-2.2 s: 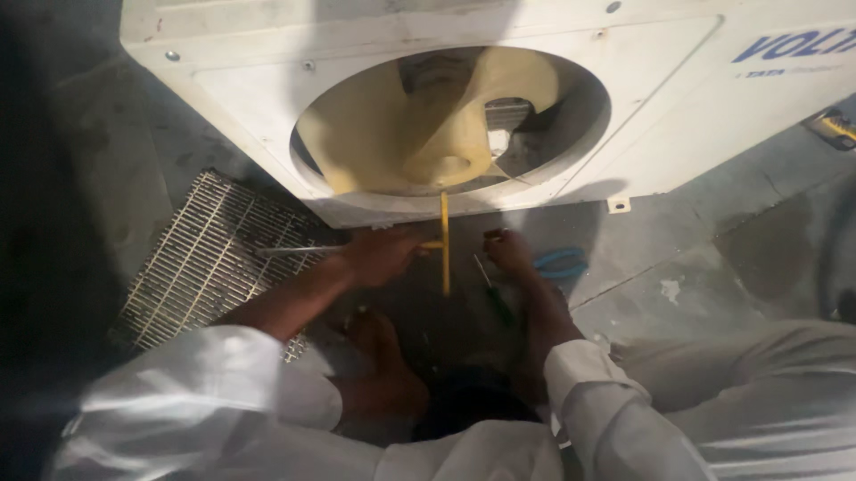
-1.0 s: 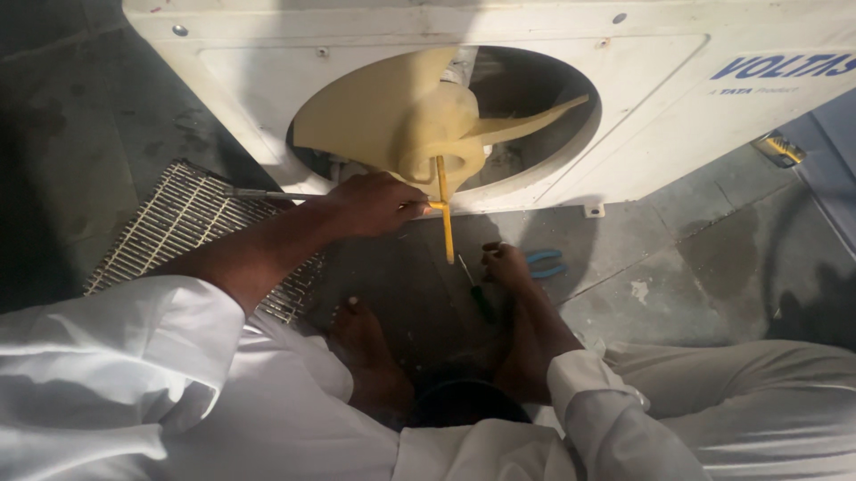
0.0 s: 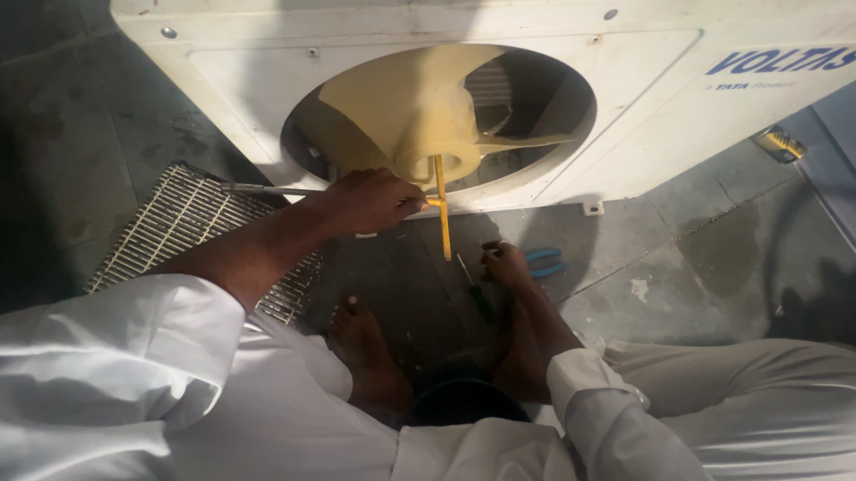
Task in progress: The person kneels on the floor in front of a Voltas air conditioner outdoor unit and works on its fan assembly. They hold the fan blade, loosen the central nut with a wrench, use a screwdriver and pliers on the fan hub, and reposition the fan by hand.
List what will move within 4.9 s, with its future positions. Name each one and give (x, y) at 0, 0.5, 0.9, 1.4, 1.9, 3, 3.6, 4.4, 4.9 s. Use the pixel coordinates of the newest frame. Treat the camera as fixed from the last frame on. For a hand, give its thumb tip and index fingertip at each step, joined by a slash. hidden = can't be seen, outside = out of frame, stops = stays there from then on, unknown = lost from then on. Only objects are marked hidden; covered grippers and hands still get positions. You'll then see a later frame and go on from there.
blue-handled pliers: (536, 262) (536, 262) (526, 258) (513, 254) (450, 368) (488, 281) (479, 307) (489, 276) (489, 280)
right hand: (484, 252)/(482, 246) (484, 253)/(481, 247) (512, 270)/(514, 257) (530, 264)/(526, 241) (492, 317)/(481, 311) (510, 295)/(503, 269) (510, 308)/(496, 296) (514, 288)/(506, 266) (507, 296)/(504, 271)

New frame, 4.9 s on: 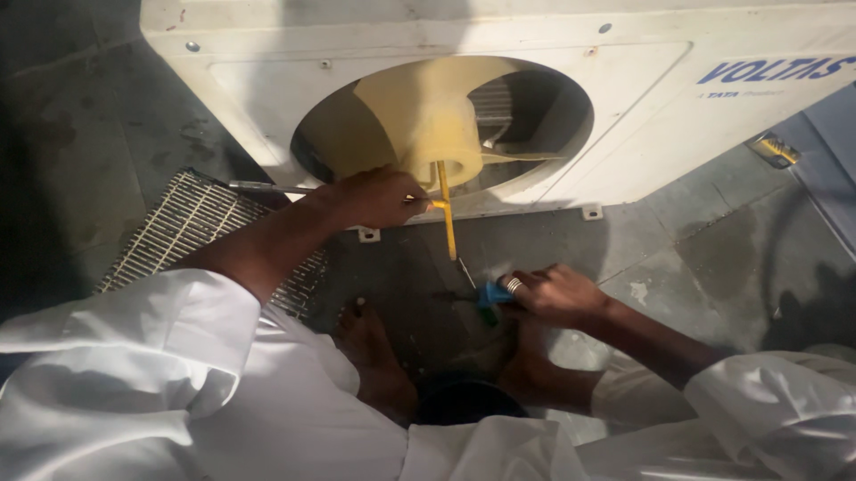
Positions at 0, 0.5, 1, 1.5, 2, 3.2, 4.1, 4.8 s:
yellow T-handle socket wrench: (436, 203) (436, 203) (434, 211) (434, 201) (435, 203) (412, 255) (437, 204) (436, 201)
blue-handled pliers: (492, 293) (483, 356) (495, 279) (498, 276) (498, 276) (534, 260) (515, 265) (494, 282)
left hand: (427, 209)/(420, 206) (423, 209)/(416, 208) (422, 215)/(417, 214) (423, 207)/(415, 207) (426, 206)/(410, 209) (401, 261)/(401, 252) (421, 206)/(413, 206) (424, 202)/(411, 206)
right hand: (511, 308)/(507, 283) (519, 307)/(511, 290) (523, 289)/(513, 268) (521, 292)/(514, 261) (513, 291)/(514, 266) (552, 273)/(556, 263) (538, 278)/(542, 268) (515, 289)/(517, 277)

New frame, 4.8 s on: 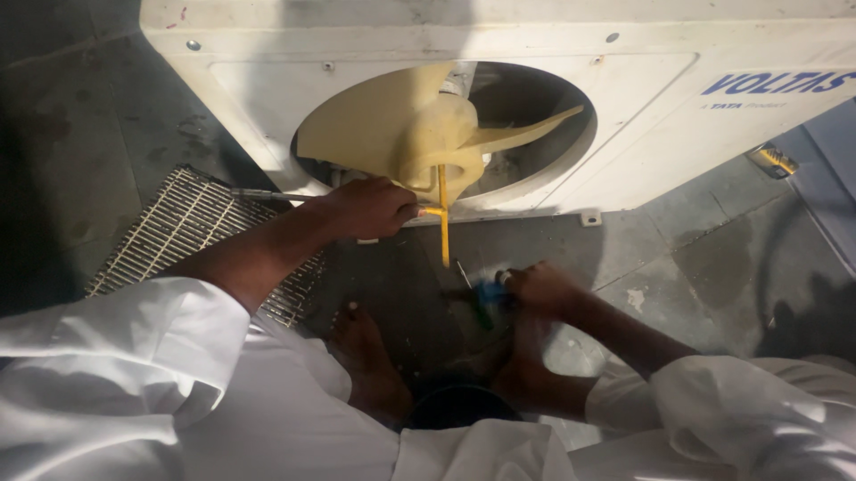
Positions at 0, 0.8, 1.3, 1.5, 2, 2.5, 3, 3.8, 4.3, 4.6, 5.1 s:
yellow T-handle socket wrench: (431, 210) (437, 210) (436, 204) (436, 204) (430, 203) (434, 186) (428, 195) (431, 195) (435, 195) (431, 210) (429, 196)
blue-handled pliers: (488, 291) (475, 301) (466, 342) (496, 256) (483, 291) (476, 283) (472, 304) (469, 297) (474, 266) (458, 322) (454, 356)
left hand: (419, 211)/(405, 215) (422, 214)/(412, 215) (424, 207)/(413, 208) (423, 209)/(413, 210) (418, 204)/(406, 206) (419, 190)/(405, 193) (413, 198)/(401, 195) (417, 199)/(403, 196) (420, 201)/(407, 200) (418, 209)/(402, 211) (417, 199)/(404, 199)
right hand: (509, 299)/(512, 287) (497, 311)/(492, 287) (486, 327)/(486, 305) (513, 279)/(516, 257) (508, 305)/(503, 279) (505, 284)/(497, 268) (498, 311)/(486, 293) (497, 300)/(489, 286) (502, 275)/(492, 260) (494, 316)/(479, 301) (488, 322)/(481, 303)

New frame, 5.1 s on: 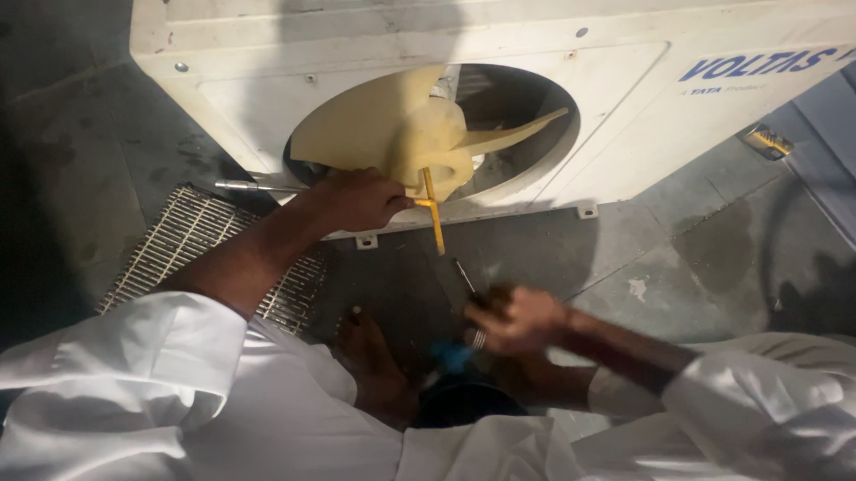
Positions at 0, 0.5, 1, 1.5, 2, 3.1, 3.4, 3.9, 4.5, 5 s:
yellow T-handle socket wrench: (420, 202) (423, 200) (418, 202) (420, 210) (428, 201) (424, 199) (423, 200) (425, 198) (431, 202) (435, 187)
blue-handled pliers: (453, 357) (465, 340) (463, 336) (468, 282) (462, 311) (468, 321) (467, 320) (486, 283) (474, 307) (486, 245)
left hand: (408, 206)/(395, 206) (409, 204)/(400, 204) (406, 204)/(393, 203) (405, 209)/(392, 209) (417, 204)/(405, 203) (412, 202)/(399, 200) (409, 202)/(395, 201) (410, 198)/(396, 199) (421, 205)/(407, 206) (423, 196)/(409, 199)
right hand: (485, 322)/(477, 304) (491, 323)/(485, 314) (487, 337)/(479, 317) (494, 279)/(489, 268) (490, 312)/(476, 292) (491, 328)/(488, 303) (493, 324)/(484, 303) (503, 290)/(504, 270) (503, 309)/(495, 294) (512, 270)/(512, 253)

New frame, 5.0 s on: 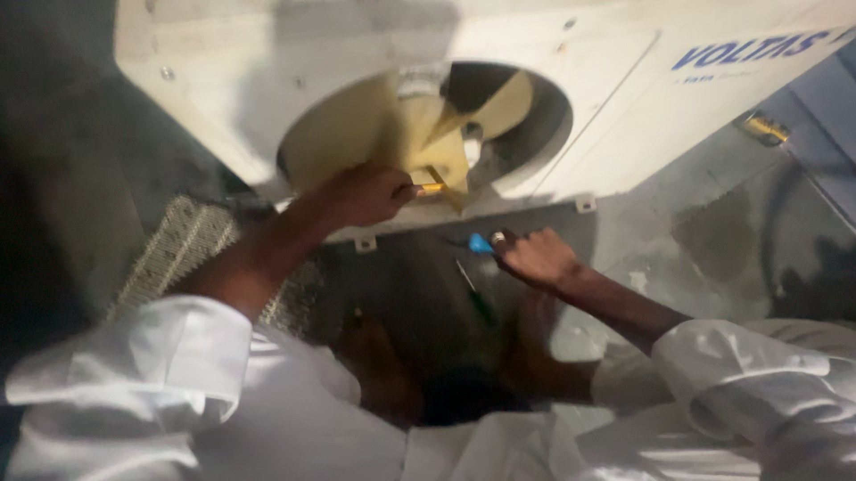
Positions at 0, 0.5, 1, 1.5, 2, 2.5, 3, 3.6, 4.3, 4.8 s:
yellow T-handle socket wrench: (427, 187) (422, 196) (418, 199) (421, 210) (419, 201) (419, 209) (416, 203) (411, 206) (421, 204) (422, 203)
blue-handled pliers: (480, 243) (470, 305) (464, 324) (467, 305) (458, 344) (463, 322) (460, 328) (445, 364) (445, 335) (446, 334)
left hand: (414, 196)/(401, 200) (407, 204)/(397, 203) (404, 205)/(392, 205) (406, 214)/(397, 213) (407, 206)/(396, 205) (408, 211)/(394, 213) (403, 207)/(388, 207) (398, 209)/(380, 207) (408, 209)/(392, 207) (410, 207)/(397, 206)
right hand: (507, 267)/(507, 250) (501, 308)/(493, 296) (496, 298)/(483, 289) (498, 303)/(487, 289) (481, 339)/(471, 316) (489, 327)/(481, 310) (483, 338)/(485, 314) (488, 355)/(459, 339) (471, 346)/(468, 323) (469, 348)/(471, 323)

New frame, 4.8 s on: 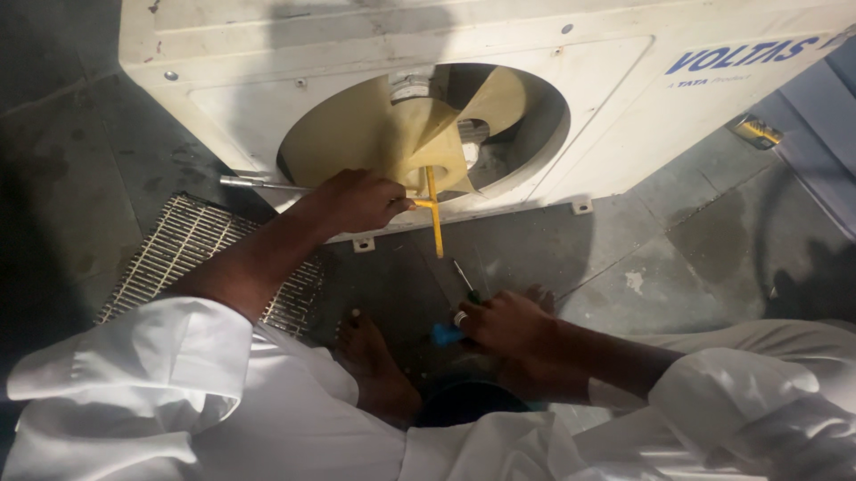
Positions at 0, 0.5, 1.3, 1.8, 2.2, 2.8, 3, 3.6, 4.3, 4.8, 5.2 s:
yellow T-handle socket wrench: (421, 203) (423, 199) (415, 197) (409, 200) (384, 251) (378, 282) stops
blue-handled pliers: (445, 333) (478, 257) (473, 294) (462, 280) (486, 285) (511, 261) stops
left hand: (409, 207)/(397, 207) (413, 204)/(399, 205) (403, 203)/(390, 201) (400, 201)/(388, 199) (372, 254)/(368, 250) (393, 218)/(385, 201) (415, 183)/(384, 144) (418, 175)/(395, 162) (422, 172)/(387, 162) (419, 168)/(388, 166) (417, 169)/(386, 175)
right hand: (468, 347)/(470, 323) (500, 276)/(502, 258) (492, 305)/(489, 283) (484, 290)/(486, 276) (507, 290)/(512, 283) (496, 253)/(506, 228) (455, 198)/(476, 171) (440, 171)/(461, 164) (439, 171)/(462, 159) (440, 166)/(458, 143) (438, 167)/(461, 151)

